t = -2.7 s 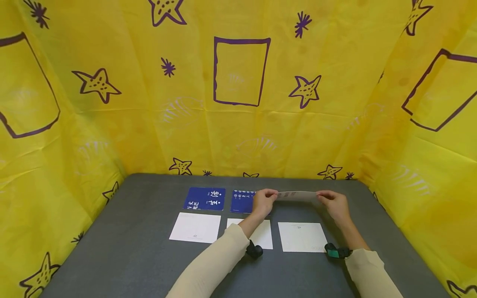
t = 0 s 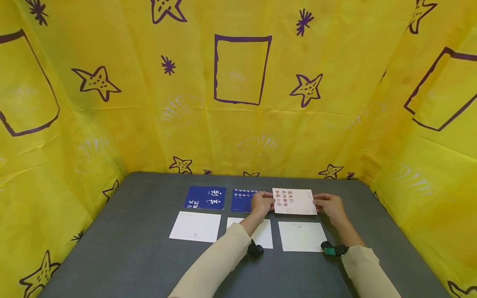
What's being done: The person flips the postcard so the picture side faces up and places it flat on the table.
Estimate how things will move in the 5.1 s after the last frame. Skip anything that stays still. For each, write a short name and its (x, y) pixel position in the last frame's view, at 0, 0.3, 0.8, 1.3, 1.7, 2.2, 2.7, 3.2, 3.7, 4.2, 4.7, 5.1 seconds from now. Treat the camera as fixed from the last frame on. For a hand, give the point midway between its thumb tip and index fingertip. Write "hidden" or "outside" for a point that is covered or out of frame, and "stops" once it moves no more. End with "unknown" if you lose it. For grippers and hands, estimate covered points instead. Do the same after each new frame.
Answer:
left hand: (273, 199) (272, 201) (273, 203) (269, 203) (254, 206) (226, 210) (204, 210) (186, 210) (175, 215) (177, 219) stops
right hand: (313, 200) (312, 202) (312, 202) (314, 203) (305, 204) (278, 209) (242, 214) (220, 220) (213, 225) stops

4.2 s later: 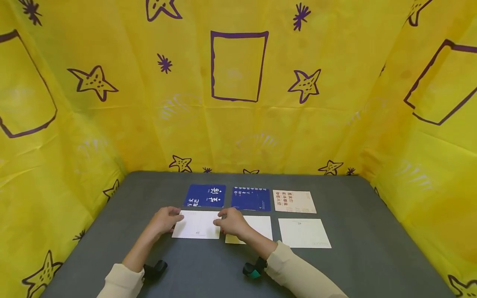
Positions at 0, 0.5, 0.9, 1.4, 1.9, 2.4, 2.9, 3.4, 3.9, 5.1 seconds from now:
pink postcard with red and gray text: (197, 224) (197, 224) (198, 223) (198, 224) (198, 223) (199, 220) (199, 218) (200, 215) (201, 213) (200, 210)
right hand: (211, 223) (213, 225) (215, 223) (217, 226) (218, 225) (219, 221) (219, 218) (219, 217) (220, 215) (219, 212)

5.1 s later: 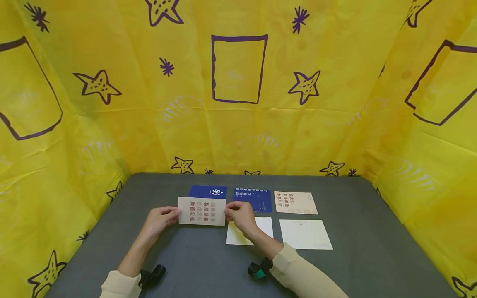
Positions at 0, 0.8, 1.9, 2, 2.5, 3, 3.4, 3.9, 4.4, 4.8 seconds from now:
pink postcard with red and gray text: (202, 211) (201, 212) (201, 220) (201, 222) (200, 224) stops
left hand: (176, 213) (175, 212) (176, 221) (176, 223) (175, 225) (176, 222) (187, 221) (199, 223) (212, 226) (219, 228)
right hand: (221, 212) (219, 213) (219, 219) (219, 219) (218, 222) (221, 222) (227, 222) (238, 224) (249, 224) (259, 226)

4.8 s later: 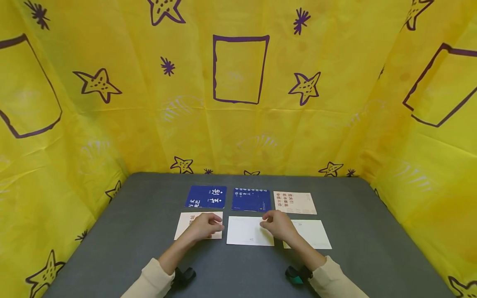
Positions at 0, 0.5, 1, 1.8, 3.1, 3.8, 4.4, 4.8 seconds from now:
white postcard with dark green text: (250, 231) (250, 231) (250, 231) (251, 231) (250, 225) (250, 222) stops
left hand: (219, 228) (223, 230) (227, 232) (230, 232) (224, 228) (225, 226) (227, 225) (227, 222)
right hand: (259, 225) (265, 227) (264, 226) (265, 226) (269, 226) (271, 225) stops

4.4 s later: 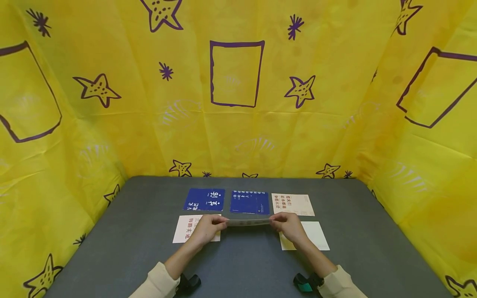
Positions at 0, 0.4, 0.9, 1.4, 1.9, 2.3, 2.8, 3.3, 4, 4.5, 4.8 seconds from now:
white postcard with dark green text: (249, 222) (249, 220) (250, 219) (250, 220) (249, 220) (250, 220) (251, 220) (251, 222) (252, 228) (250, 231) (249, 232)

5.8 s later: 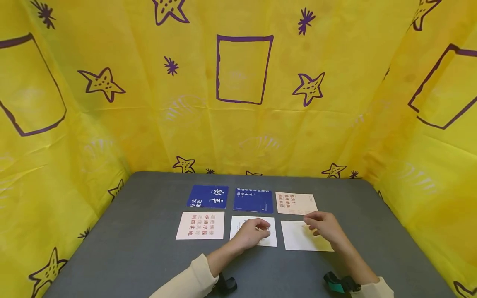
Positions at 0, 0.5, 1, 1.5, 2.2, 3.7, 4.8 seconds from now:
left hand: (268, 233) (279, 233) (283, 240) (288, 236) (288, 233) (279, 232) (281, 231)
right hand: (303, 222) (318, 226) (325, 229) (322, 228) (323, 227) (326, 228) (327, 226)

